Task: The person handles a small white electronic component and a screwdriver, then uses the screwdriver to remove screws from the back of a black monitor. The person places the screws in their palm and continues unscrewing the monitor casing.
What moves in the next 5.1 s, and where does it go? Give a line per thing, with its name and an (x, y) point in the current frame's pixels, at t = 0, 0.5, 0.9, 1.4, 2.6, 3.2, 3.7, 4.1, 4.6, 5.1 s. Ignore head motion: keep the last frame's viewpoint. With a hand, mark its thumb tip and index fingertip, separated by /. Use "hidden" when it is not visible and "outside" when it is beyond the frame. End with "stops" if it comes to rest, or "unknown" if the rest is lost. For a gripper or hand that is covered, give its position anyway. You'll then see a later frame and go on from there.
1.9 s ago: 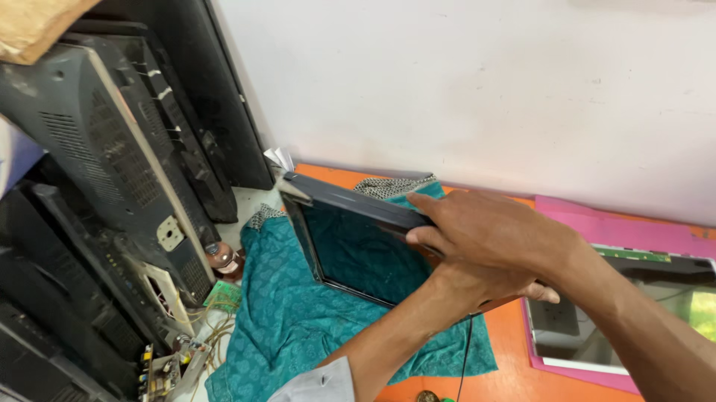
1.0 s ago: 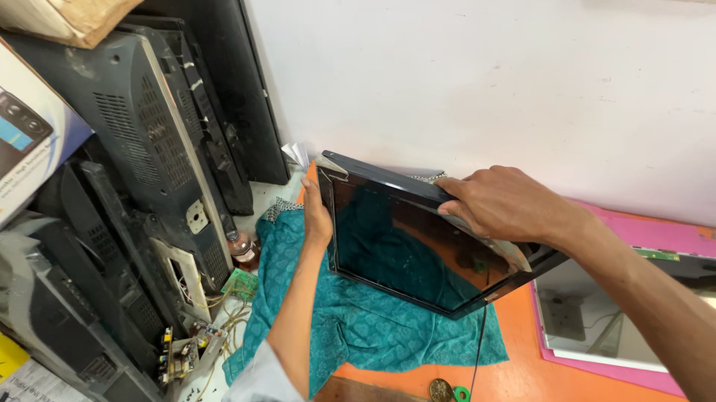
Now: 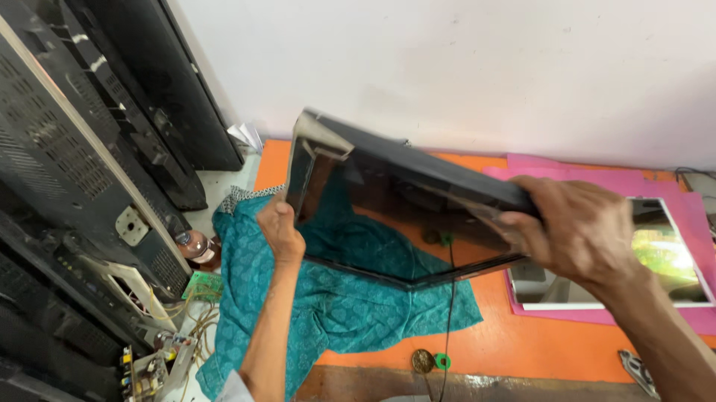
black monitor: (397, 212) (373, 220) (395, 245) (423, 247) (402, 253) (382, 224) (369, 302) (249, 311) (278, 290) (358, 262)
left hand: (283, 191)/(297, 185) (392, 218)/(334, 192) (425, 251)/(367, 239) (462, 254)/(409, 241) (230, 247)/(250, 224) (269, 225)/(275, 261) (253, 308)/(261, 312) (153, 284)/(165, 252) (295, 197)/(289, 193) (375, 169)/(347, 183)
right hand: (506, 214)/(525, 187) (488, 244)/(499, 214) (473, 247)/(484, 212) (541, 242)/(542, 230) (562, 235)/(544, 200) (489, 185)/(481, 220) (458, 232)/(459, 263) (369, 284)/(359, 313) (344, 278)/(327, 307) (367, 372)/(446, 257)

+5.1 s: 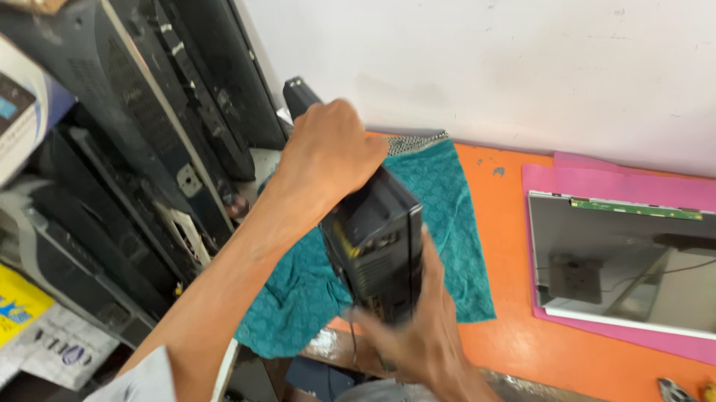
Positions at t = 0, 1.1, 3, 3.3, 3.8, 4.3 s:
black monitor: (369, 234) (456, 206) (355, 237) (385, 225) stops
small white oval speaker: (675, 392) (675, 392) (675, 392) (675, 392) (675, 392) outside
left hand: (372, 136)/(349, 149) (353, 295)/(386, 290) (322, 251)/(308, 252) unknown
right hand: (348, 314)/(433, 224) (458, 242)/(522, 211) (416, 258)/(427, 286) (481, 308)/(492, 297) outside outside

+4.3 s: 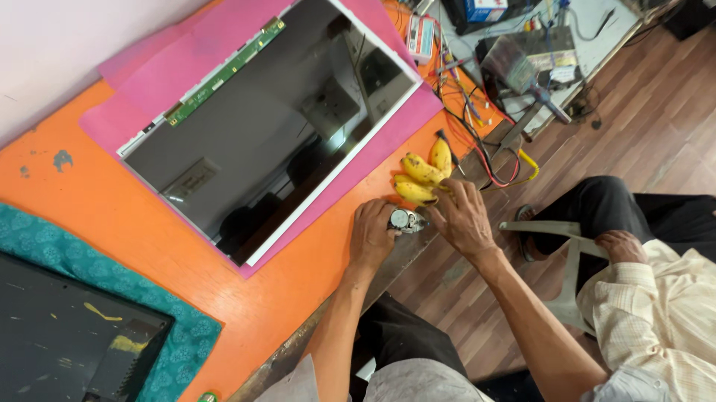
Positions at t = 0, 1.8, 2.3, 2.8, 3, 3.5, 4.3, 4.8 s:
small white oval speaker: (405, 221) hidden hidden hidden (260, 315) (263, 312) (246, 327) (245, 327)
left hand: (404, 228)/(402, 198) (283, 284)/(286, 270) unknown
right hand: (416, 201)/(422, 176) (261, 305)/(255, 310) unknown

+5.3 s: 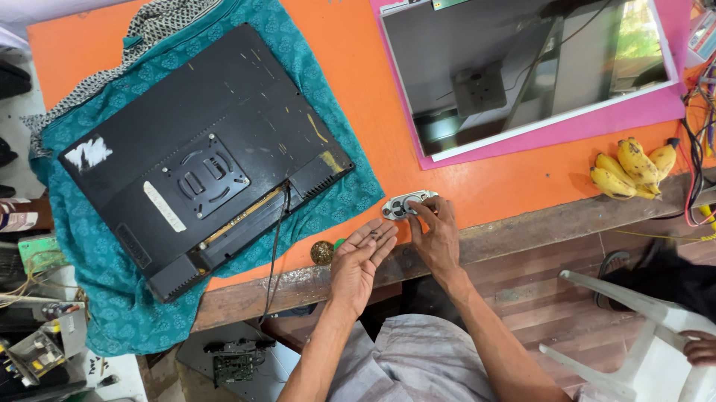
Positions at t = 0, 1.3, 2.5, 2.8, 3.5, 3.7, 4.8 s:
small white oval speaker: (407, 204) (392, 208) stops
left hand: (372, 240)/(380, 222) (376, 228)/(384, 222) (374, 219)/(381, 210) (373, 215)/(380, 211) (393, 214)/(396, 203) (400, 216)/(396, 198) (395, 220)/(381, 186)
right hand: (405, 211)/(405, 192) (388, 202)/(386, 197) (400, 213)/(405, 189) (386, 212)/(386, 192) (402, 191)/(397, 186) (402, 196)/(396, 176) (394, 194)/(392, 186)

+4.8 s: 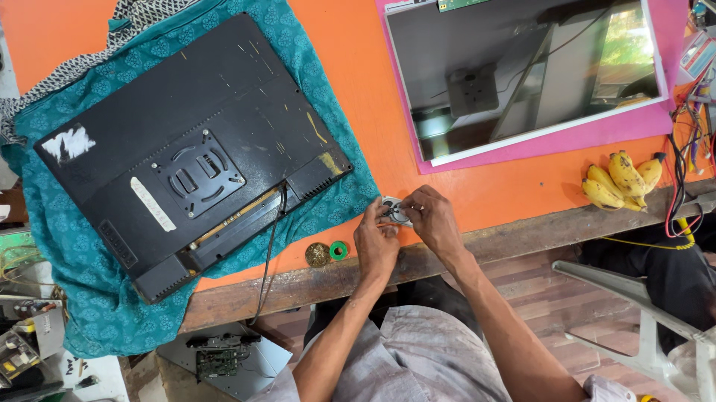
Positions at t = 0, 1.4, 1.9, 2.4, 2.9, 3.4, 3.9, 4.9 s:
small white oval speaker: (394, 211) (403, 212) (415, 214) (418, 215) (409, 212) (409, 212) (409, 212) hidden
orange-handled screwdriver: hidden (667, 324) (648, 322) (627, 319) (603, 315) (636, 279) (475, 285) (166, 168)
small dark screw: hidden hidden hidden hidden hidden (384, 205) (316, 203) (142, 173)
left hand: (391, 224)/(379, 189) (398, 209)/(402, 202) (405, 215)/(405, 208) (407, 211)/(410, 205) (399, 205)/(403, 200) (370, 206)/(376, 207) (300, 201)/(305, 197) (141, 177)/(141, 173)
right hand: (394, 199)/(392, 191) (711, 325)/outside unknown

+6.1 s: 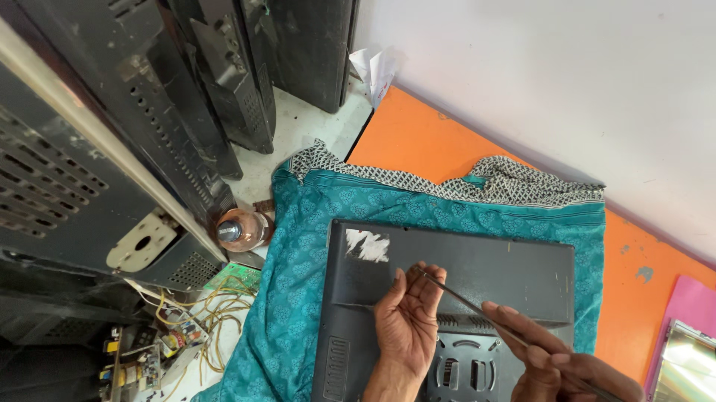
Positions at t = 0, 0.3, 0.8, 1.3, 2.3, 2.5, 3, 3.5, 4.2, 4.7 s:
orange-handled screwdriver: (526, 344) (524, 334) (508, 321) (516, 244) (429, 180) (404, 178) (386, 174) (391, 187) (377, 197) (391, 197)
left hand: (397, 273)/(419, 269) (386, 266)/(385, 256) (359, 232)/(332, 221) (361, 233)/(340, 216) (365, 233)/(343, 215) (364, 232)/(343, 215) (363, 229)/(338, 216) stops
right hand: (559, 349)/(548, 339) (574, 348)/(529, 315) (543, 309)/(527, 294) (438, 235)/(448, 230) (369, 202)/(368, 200) (353, 205)/(352, 203) (344, 209)/(339, 198) (347, 211)/(348, 204) (344, 219)/(339, 212) (343, 215)/(340, 208)

